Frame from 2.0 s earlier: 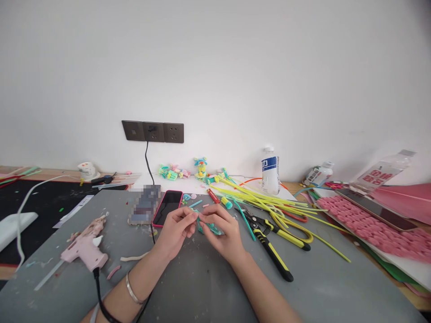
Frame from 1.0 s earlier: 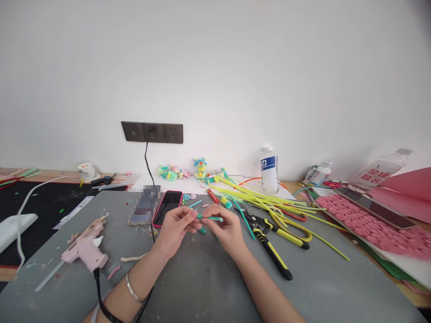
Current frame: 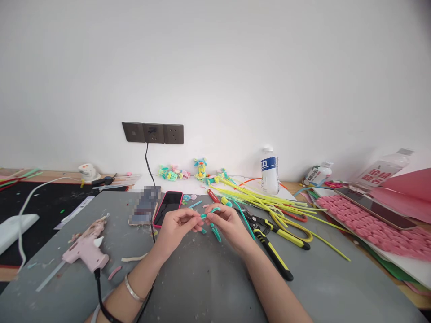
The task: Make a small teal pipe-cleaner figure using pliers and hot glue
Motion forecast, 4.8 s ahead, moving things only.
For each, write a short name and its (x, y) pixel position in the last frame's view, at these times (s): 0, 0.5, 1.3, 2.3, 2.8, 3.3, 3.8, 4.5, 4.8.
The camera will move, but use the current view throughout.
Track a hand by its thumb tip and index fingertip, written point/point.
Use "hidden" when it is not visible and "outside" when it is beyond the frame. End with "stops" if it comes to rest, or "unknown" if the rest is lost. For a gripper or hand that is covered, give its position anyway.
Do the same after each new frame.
short folded teal pipe cleaner: (207, 214) (206, 211) (198, 215) (207, 230) (203, 218) (209, 231) (207, 229) (208, 223) (204, 218)
left hand: (201, 218)/(201, 219) (199, 212)/(200, 207) (200, 215)/(197, 224) (210, 233)/(206, 241) (203, 223)/(200, 235) (207, 235)/(202, 247) (207, 230)/(198, 243) (205, 223)/(206, 236) (203, 218)/(203, 215)
right hand: (207, 214)/(206, 217) (211, 213)/(210, 216) (204, 221)/(200, 223) (208, 226)/(210, 226) (203, 218)/(207, 218) (210, 229)/(211, 233) (209, 230)/(208, 225) (213, 222)/(213, 222) (210, 221)/(213, 221)

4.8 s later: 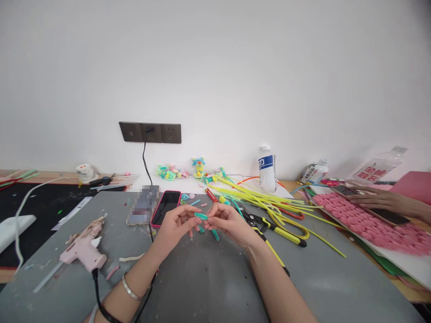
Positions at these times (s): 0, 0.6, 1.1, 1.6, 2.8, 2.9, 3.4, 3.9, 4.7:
short folded teal pipe cleaner: (201, 216) (199, 219) (196, 213) (201, 222) (211, 233) stops
small folded teal pipe-cleaner piece: (215, 235) (215, 235) (212, 231) (206, 222) (216, 230) stops
long teal pipe cleaner: (239, 211) (239, 211) (239, 211) (239, 211) (239, 211) (239, 211) (237, 208) (228, 206) (218, 216)
left hand: (200, 217)/(200, 214) (200, 216)/(201, 217) (200, 217)/(198, 209) (206, 225)/(203, 221) (190, 206)/(187, 215) (186, 204)/(184, 213) (184, 203)/(185, 211) (203, 222)/(200, 212) (205, 225)/(203, 223)
right hand: (207, 220)/(211, 220) (206, 225)/(210, 223) (211, 237)/(218, 235) (205, 224)/(207, 223) (222, 212)/(225, 215) (230, 204)/(236, 209) (238, 211)/(240, 212) (225, 199)/(230, 204) (208, 216)/(208, 215)

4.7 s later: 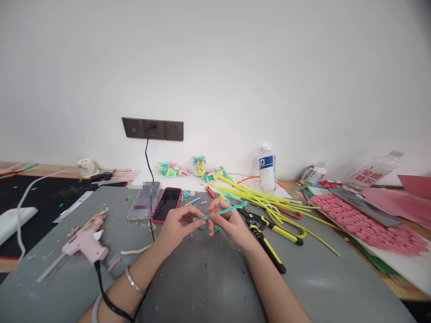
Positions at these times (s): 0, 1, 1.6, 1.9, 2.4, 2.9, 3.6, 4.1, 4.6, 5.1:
small folded teal pipe-cleaner piece: (218, 229) (213, 203) (204, 211) (203, 211) (200, 212) (196, 208) (197, 211) (201, 213) (209, 220) (216, 227)
long teal pipe cleaner: (220, 212) (200, 227) (205, 236) (206, 233) (208, 237) (201, 217) (202, 219) (189, 206) (212, 217) (208, 209)
left hand: (206, 221)/(204, 219) (195, 206)/(196, 203) (205, 216)/(205, 211) (204, 216)/(205, 213) (204, 214)/(202, 216) (200, 209)/(196, 211) (201, 212)/(198, 215) (192, 203)/(189, 207) (203, 212)/(202, 213) (198, 205)/(192, 212)
right hand: (209, 212)/(210, 211) (213, 206)/(213, 207) (204, 213)/(208, 221) (203, 214)/(209, 222) (203, 215)/(205, 221) (199, 217)/(203, 220) (201, 219)/(204, 224) (204, 219)/(206, 224) (206, 215)/(205, 219) (216, 204)/(218, 198)

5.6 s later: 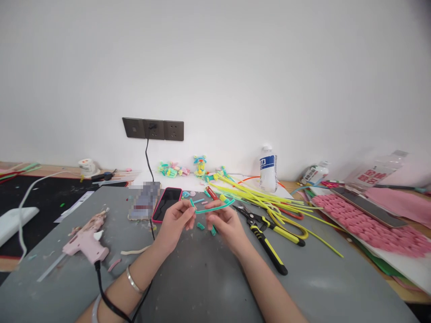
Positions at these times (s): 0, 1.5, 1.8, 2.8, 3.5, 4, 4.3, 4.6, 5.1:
long teal pipe cleaner: (213, 209) (213, 218) (217, 221) (215, 219) (212, 213) (210, 224) (210, 219) (210, 212) (213, 210)
left hand: (197, 206)/(192, 213) (211, 240)/(202, 244) (211, 241)/(205, 246) (204, 217)/(204, 218) (205, 218)/(197, 225) (212, 242)/(202, 247) (212, 233)/(206, 240) (211, 225)/(208, 234) (206, 221)/(205, 220)
right hand: (210, 213)/(208, 207) (208, 237)/(209, 226) (209, 237)/(211, 233) (203, 217)/(207, 226) (210, 214)/(212, 216) (206, 228)/(208, 229) (206, 221)/(209, 223) (205, 215)/(211, 215) (209, 208)/(212, 209)

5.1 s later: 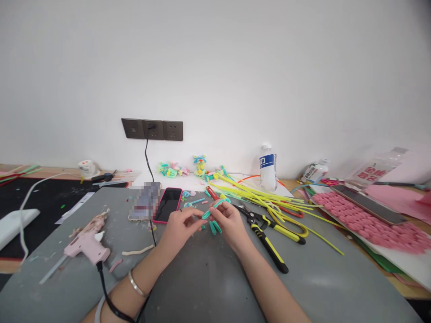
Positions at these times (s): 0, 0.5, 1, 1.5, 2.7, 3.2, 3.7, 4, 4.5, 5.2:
long teal pipe cleaner: (212, 209) (211, 211) (213, 209) (213, 210) (201, 217) (201, 216) (203, 218) (214, 214) (211, 212) (212, 218)
left hand: (205, 220)/(205, 219) (204, 218)/(206, 218) (206, 218)/(202, 221) (204, 215)/(201, 221) (198, 209)/(190, 219) (203, 218)/(203, 213) (202, 219)/(200, 220) (205, 219)/(204, 220) (206, 215)/(197, 222) (212, 229)/(200, 236)
right hand: (209, 207)/(211, 209) (208, 208)/(210, 212) (210, 207)/(212, 213) (210, 207)/(212, 213) (200, 219)/(204, 226) (202, 222)/(209, 226) (204, 216)/(211, 224) (207, 210)/(213, 220) (207, 214)/(209, 218) (206, 223)/(210, 225)

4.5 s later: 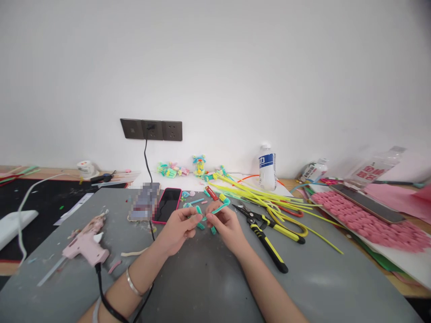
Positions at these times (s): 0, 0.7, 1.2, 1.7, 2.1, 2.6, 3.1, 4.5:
long teal pipe cleaner: (211, 213) (212, 218) (210, 220) (211, 222) (214, 232) (213, 227) (213, 212) (208, 221)
left hand: (205, 215)/(197, 222) (212, 229)/(199, 236) (202, 216)/(197, 223) (206, 227)/(200, 233) (210, 244)/(205, 245) (211, 240)/(207, 242) (213, 224)/(206, 226) (210, 230)/(198, 234)
right hand: (206, 214)/(209, 218) (205, 223)/(210, 226) (205, 221)/(209, 224) (206, 226)/(209, 227) (210, 242)/(215, 237) (206, 237)/(216, 233) (205, 217)/(215, 220) (202, 222)/(208, 220)

